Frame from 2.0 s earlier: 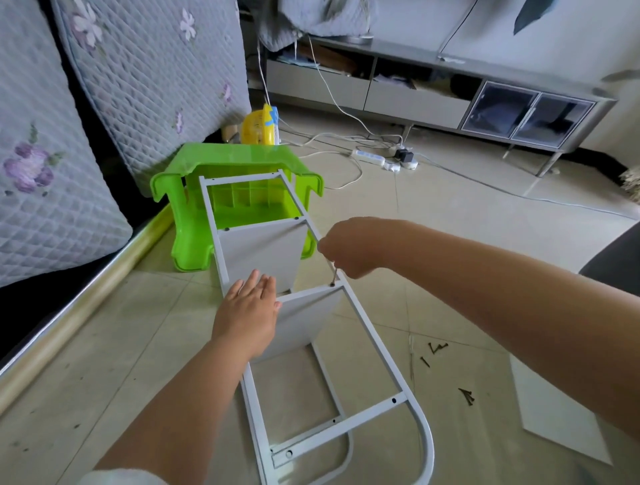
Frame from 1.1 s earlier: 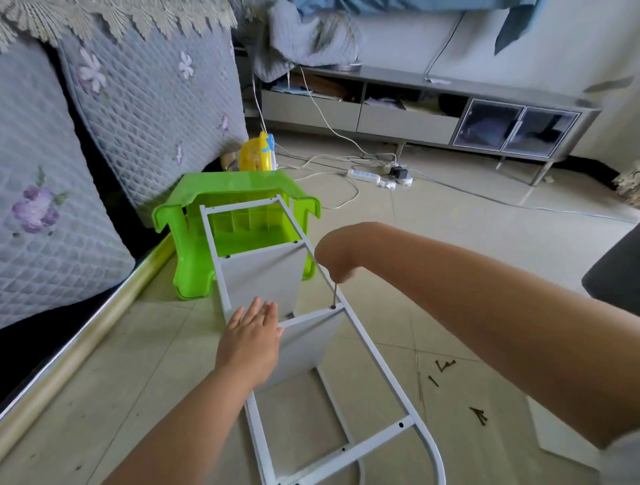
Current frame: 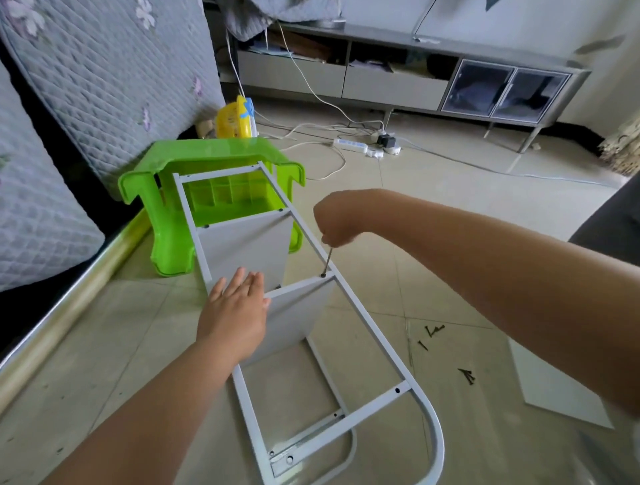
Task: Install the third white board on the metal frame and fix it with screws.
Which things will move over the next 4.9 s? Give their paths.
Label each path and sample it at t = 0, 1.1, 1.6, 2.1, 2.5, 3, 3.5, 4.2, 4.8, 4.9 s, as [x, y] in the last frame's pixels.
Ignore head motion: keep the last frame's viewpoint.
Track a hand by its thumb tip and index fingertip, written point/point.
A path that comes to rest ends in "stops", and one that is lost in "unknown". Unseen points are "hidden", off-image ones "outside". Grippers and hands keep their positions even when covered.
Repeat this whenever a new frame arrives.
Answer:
white metal shelf frame with boards: [290, 308] [285, 310] [290, 311] [285, 313] [278, 314] [280, 315] [279, 312] [274, 309] [276, 311] [273, 315]
clear-handled screwdriver: [330, 252] [326, 263] [329, 256] [423, 271] [395, 365] [391, 374] stops
black screw: [423, 346] [423, 346] [423, 346] [423, 346] [423, 346] [418, 353] [412, 359] [399, 301] [293, 263] [288, 268]
left hand: [264, 287]/[260, 259] [265, 288]/[257, 260] [267, 291]/[260, 261] [328, 267]/[310, 240] [347, 260]/[333, 229] [346, 261]/[336, 233] [348, 260]/[336, 234] [354, 257]/[340, 234] [249, 302]/[234, 295] [238, 299]/[230, 292]
right hand: [327, 231]/[336, 235] [323, 250]/[346, 250] [334, 239]/[344, 255] [431, 272]/[426, 281] [403, 372]/[401, 371] [421, 342]/[417, 336] [417, 362]/[412, 359] [406, 298]/[401, 298] [300, 252]/[296, 251] [295, 257]/[291, 256]

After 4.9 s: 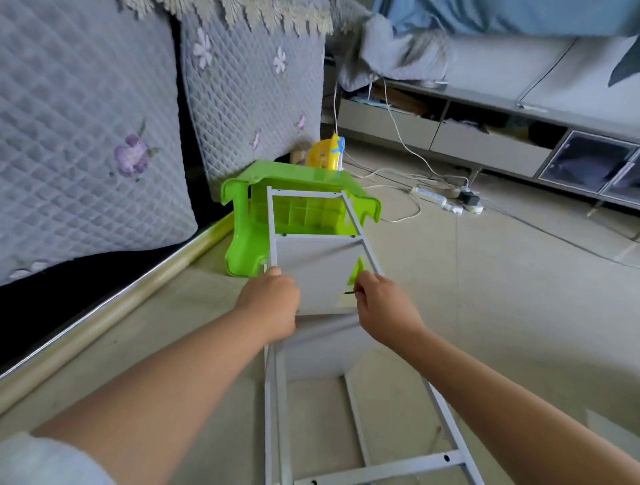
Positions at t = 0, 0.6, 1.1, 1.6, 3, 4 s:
white metal shelf frame with boards: [325, 335] [323, 332] [322, 334] [311, 334] [320, 336] [333, 331]
black screw: [351, 292] [349, 291] [308, 305] [293, 308] stops
left hand: [296, 309]/[290, 301] [297, 320]/[285, 269] [289, 330]/[278, 276] [289, 334]/[279, 275] [284, 337]/[278, 275] [419, 331]/[394, 298]
right hand: [360, 283]/[356, 282] [360, 286]/[358, 288] [310, 291]/[301, 287] [295, 295]/[287, 296] [318, 286]/[307, 280] [427, 474]/[425, 462]

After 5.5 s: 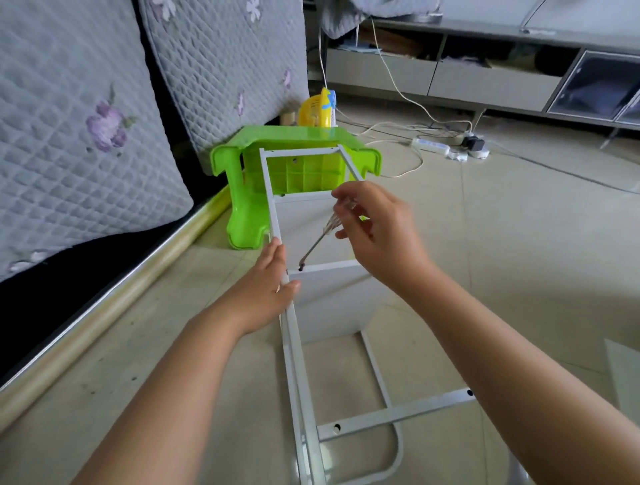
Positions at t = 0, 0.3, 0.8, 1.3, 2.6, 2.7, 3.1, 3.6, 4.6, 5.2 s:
clear-handled screwdriver: [329, 228] [325, 226] [322, 230] [320, 231] [305, 232] [304, 232] [301, 230] [298, 228] [308, 237] [293, 234]
right hand: [340, 203]/[330, 190] [341, 201]/[330, 189] [342, 205]/[327, 195] [337, 204]/[324, 194] [317, 210]/[309, 203] [313, 208]/[306, 204] [292, 194]/[300, 194] [295, 200]/[305, 200] [314, 219]/[315, 217] [302, 213]/[303, 209]

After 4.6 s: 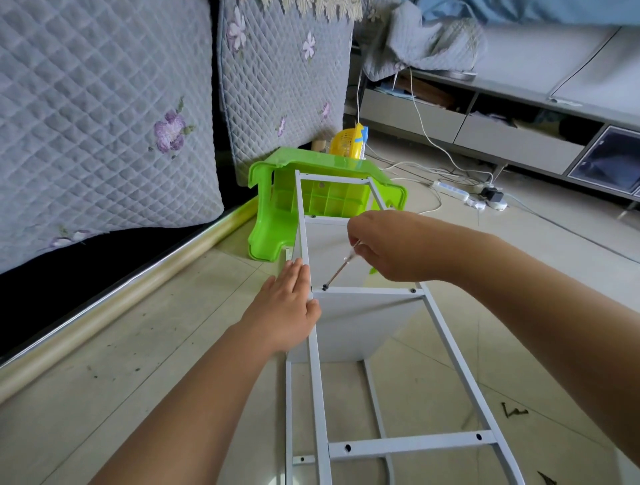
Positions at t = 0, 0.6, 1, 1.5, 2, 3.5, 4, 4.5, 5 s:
right hand: [351, 243]/[351, 241] [341, 236]/[342, 232] [347, 224]/[359, 227] [337, 229]/[353, 232] [340, 239]/[339, 233] [350, 240]/[373, 247] [353, 240]/[349, 244] [351, 236]/[373, 251] [340, 246]/[343, 245]

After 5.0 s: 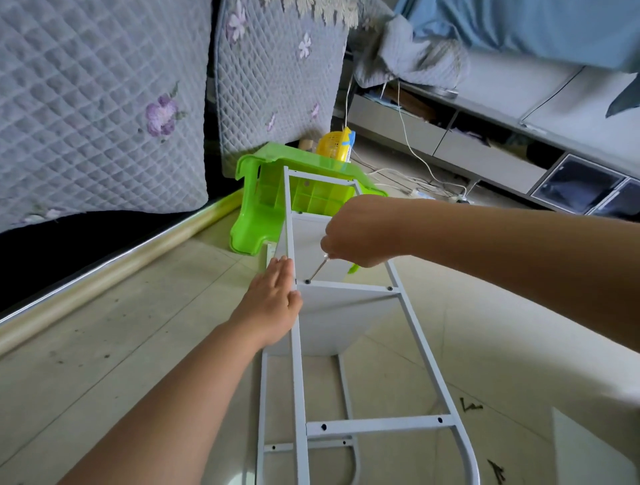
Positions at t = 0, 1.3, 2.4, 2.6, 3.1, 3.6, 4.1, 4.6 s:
clear-handled screwdriver: [326, 259] [333, 259] [331, 257] [337, 259] [331, 259] [347, 258] [331, 258] [360, 267]
right hand: [328, 242]/[330, 241] [325, 240]/[331, 243] [325, 238]/[327, 240] [334, 241]/[343, 245] [326, 241]/[326, 241] [355, 243]/[361, 266] [335, 241]/[330, 244] [358, 256]/[362, 277]

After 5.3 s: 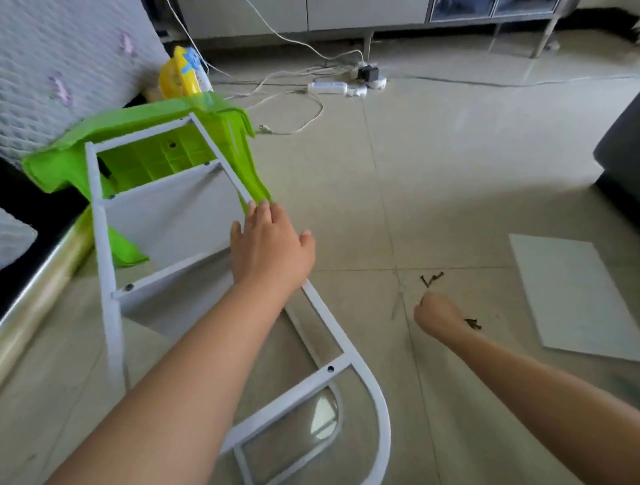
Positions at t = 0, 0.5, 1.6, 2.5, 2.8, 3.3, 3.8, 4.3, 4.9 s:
white metal shelf frame with boards: [205, 285] [204, 290] [122, 374] [147, 342] [135, 341] [183, 313] [200, 306] [193, 323] [190, 314]
clear-handled screwdriver: [410, 314] [410, 322] [384, 327] [384, 327] [384, 327] [384, 327] [384, 327] [384, 327] [394, 315]
left hand: [299, 226]/[270, 195] [286, 246]/[250, 205] [158, 304]/[180, 265] [123, 297]/[105, 240] [97, 307]/[87, 249] [173, 295]/[183, 253] [173, 286]/[179, 277] [233, 282]/[235, 263] [273, 242]/[264, 207]
right hand: [425, 309]/[424, 313] [417, 338]/[417, 335] [289, 367]/[284, 322] [271, 332]/[275, 335] [263, 319]/[267, 320] [287, 323]/[291, 325] [281, 271]/[270, 274] [327, 234]/[318, 234] [392, 343]/[394, 337]

